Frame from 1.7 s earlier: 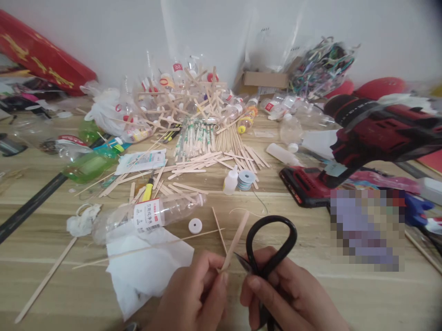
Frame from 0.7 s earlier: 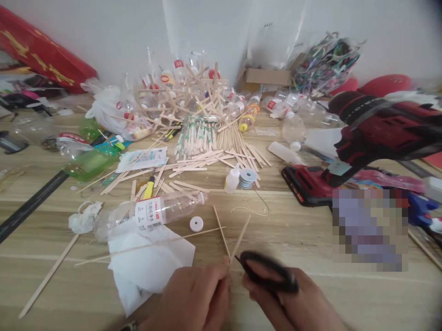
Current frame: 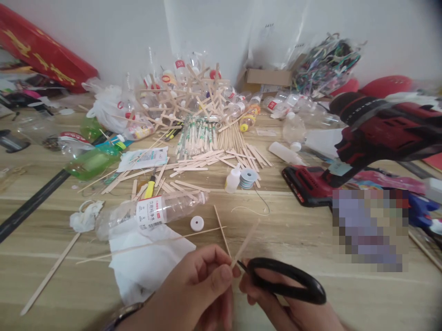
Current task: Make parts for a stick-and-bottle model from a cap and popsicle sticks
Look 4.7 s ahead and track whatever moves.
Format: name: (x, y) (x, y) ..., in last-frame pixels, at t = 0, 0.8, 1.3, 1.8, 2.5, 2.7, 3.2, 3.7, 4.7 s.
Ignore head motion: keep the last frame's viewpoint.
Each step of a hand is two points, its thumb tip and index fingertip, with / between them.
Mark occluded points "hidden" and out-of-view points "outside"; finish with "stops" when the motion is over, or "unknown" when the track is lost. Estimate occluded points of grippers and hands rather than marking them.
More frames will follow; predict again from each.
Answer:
black-handled scissors: (273, 279) (264, 275) (261, 278) (255, 271) (236, 282) (254, 271) (236, 281) (240, 284) (257, 276)
flat popsicle stick: (242, 249) (238, 243) (236, 245) (235, 247) (233, 246) (233, 251) (233, 245) (236, 244) (230, 245)
left hand: (237, 260)/(233, 281) (235, 267)/(224, 283) (225, 268)/(228, 283) (222, 270)/(222, 288) (224, 269)/(226, 284) (216, 271)/(225, 285) (224, 269)/(225, 284) (221, 276)/(229, 282) (229, 254)/(218, 271)
right hand: (251, 284)/(248, 295) (250, 282)/(249, 300) (250, 282)/(239, 282) (240, 278)/(240, 293) (253, 290)/(228, 268) (240, 280)/(232, 282) (255, 283)/(228, 269) (229, 289)/(225, 259) (276, 280)/(246, 262)

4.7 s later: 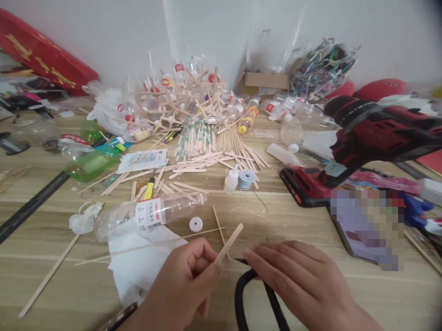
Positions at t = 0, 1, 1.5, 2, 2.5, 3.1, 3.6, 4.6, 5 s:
black-handled scissors: (254, 275) (248, 264) (253, 271) (245, 277) (256, 276) (246, 273) (245, 273) (249, 268) (245, 277)
flat popsicle stick: (229, 246) (231, 243) (234, 245) (231, 245) (222, 231) (228, 243) (228, 244) (229, 251) (225, 239)
left hand: (227, 254)/(216, 271) (217, 267)/(218, 283) (215, 275)/(225, 274) (230, 272)/(222, 286) (211, 261)/(218, 242) (229, 256)/(211, 273) (234, 263)/(216, 276) (215, 278)/(226, 264) (222, 254)/(220, 263)
right hand: (273, 278)/(243, 261) (248, 271)/(241, 271) (242, 273)/(232, 282) (262, 282)/(238, 263) (244, 281)/(236, 301) (261, 275)/(235, 255) (259, 274)/(234, 254) (236, 270)/(230, 296) (259, 278)/(237, 260)

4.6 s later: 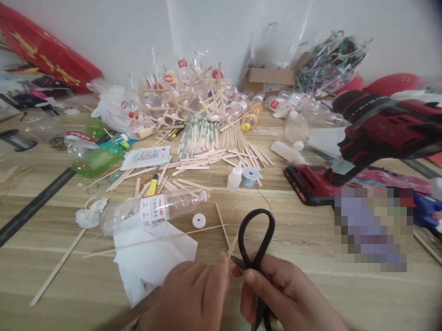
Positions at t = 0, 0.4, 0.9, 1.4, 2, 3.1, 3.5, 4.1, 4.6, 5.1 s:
black-handled scissors: (253, 265) (249, 273) (248, 269) (247, 269) (245, 278) (251, 267) (246, 270) (255, 262) (250, 270) (259, 272)
flat popsicle stick: (233, 247) (228, 236) (232, 242) (232, 242) (231, 241) (234, 238) (232, 239) (234, 249) (235, 239) (233, 234)
left hand: (218, 274)/(229, 260) (225, 250)/(223, 259) (233, 261)/(222, 276) (232, 263)/(221, 278) (218, 268)/(224, 276) (227, 253)/(225, 271) (218, 266)/(223, 269) (217, 268)/(229, 258) (228, 255)/(234, 262) (229, 249)/(222, 271)
right hand: (239, 267)/(233, 291) (263, 274)/(240, 257) (261, 270)/(239, 251) (261, 271)/(239, 253) (253, 270)/(233, 264) (262, 269)/(240, 248) (256, 266)/(238, 251) (250, 265)/(247, 297) (266, 276)/(239, 251) (270, 265)/(244, 254)

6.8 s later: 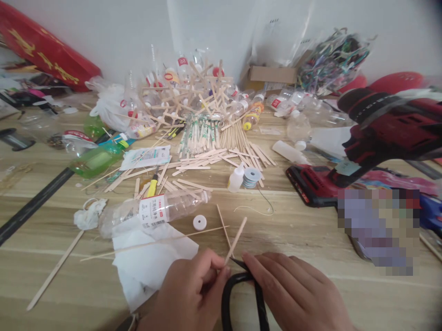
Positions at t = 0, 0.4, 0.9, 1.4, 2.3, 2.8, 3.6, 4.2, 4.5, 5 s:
black-handled scissors: (250, 277) (250, 280) (258, 272) (255, 279) (251, 276) (252, 274) (288, 227) (284, 241) stops
flat popsicle stick: (235, 243) (234, 243) (239, 245) (226, 233) (237, 242) (236, 241) (231, 242) (240, 266) (231, 273) (244, 233)
long skewer with popsicle stick crosspiece: (166, 241) (166, 241) (166, 241) (166, 241) (166, 241) (166, 241) (166, 241) (166, 241) (166, 241) (155, 245)
left hand: (230, 265)/(229, 285) (224, 277)/(227, 283) (220, 279)/(230, 272) (225, 248)/(226, 253) (222, 271)/(227, 273) (233, 265)/(233, 277) (222, 251)/(216, 266) (223, 268)/(223, 282) (217, 246)/(221, 271) (192, 236)/(201, 237)
right hand: (271, 280)/(244, 261) (264, 274)/(241, 260) (249, 275)/(241, 295) (267, 279)/(243, 261) (262, 279)/(240, 260) (268, 283)/(242, 256) (277, 222)/(285, 244) (263, 256)/(252, 242) (245, 268)/(236, 270) (255, 244)/(244, 247)

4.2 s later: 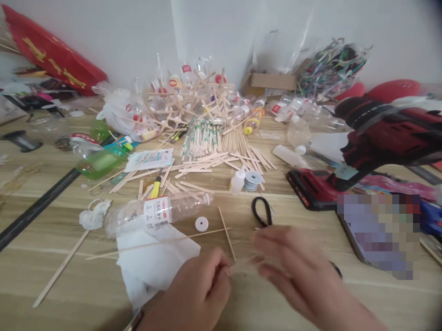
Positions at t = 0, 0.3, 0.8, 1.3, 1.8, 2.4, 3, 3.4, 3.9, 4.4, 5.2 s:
flat popsicle stick: (242, 267) (232, 273) (245, 234) (251, 228) stops
long skewer with popsicle stick crosspiece: (169, 241) (169, 241) (158, 245) (163, 258) (160, 274) (154, 254) (156, 247) (156, 246) (158, 242) (212, 256) (247, 264)
small white glue bottle: (238, 182) (238, 182) (238, 182) (238, 182) (238, 182) (238, 182) (285, 207) (301, 218) (277, 230) (286, 237) (284, 223)
left hand: (225, 268)/(224, 282) (219, 246)/(223, 271) (194, 237)/(203, 238) (203, 247)/(216, 257) (220, 273)/(230, 276) (214, 250)/(218, 251) (210, 241)/(216, 244) (212, 240)/(215, 241) (217, 243)/(221, 243) (222, 254)/(216, 272) (249, 259)/(247, 282)
right hand: (264, 256)/(253, 242) (247, 268)/(237, 270) (256, 246)/(245, 249) (261, 244)/(250, 225) (250, 267)/(244, 277) (238, 192)/(246, 172) (274, 221)/(268, 204) (296, 226)/(295, 214) (269, 236)/(271, 218) (300, 246)/(276, 226) (302, 214)/(270, 217)

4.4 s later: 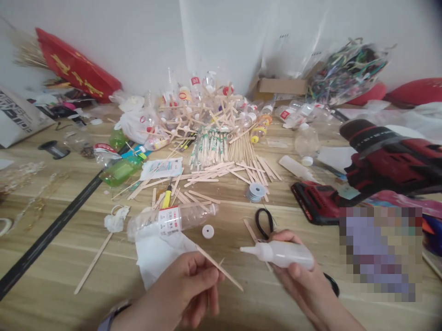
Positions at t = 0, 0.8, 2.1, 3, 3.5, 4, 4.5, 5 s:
long skewer with popsicle stick crosspiece: (217, 268) (247, 277) (230, 275) (217, 321) (218, 317) (218, 325) stops
small white glue bottle: (283, 255) (283, 240) (293, 238) (291, 279) (286, 264) (282, 268) (288, 271) hidden
left hand: (225, 267)/(220, 281) (249, 272)/(247, 291) (241, 265)/(243, 281) (244, 277)/(245, 293) (245, 274)/(246, 292) (246, 274)/(246, 293) (249, 279)/(249, 297) (250, 282)/(251, 302)
right hand: (294, 266)/(276, 242) (299, 235)/(271, 232) (298, 239)/(284, 219) (280, 285)/(283, 257) (270, 266)/(270, 247) (274, 275)/(269, 250) (278, 272)/(271, 255) unknown

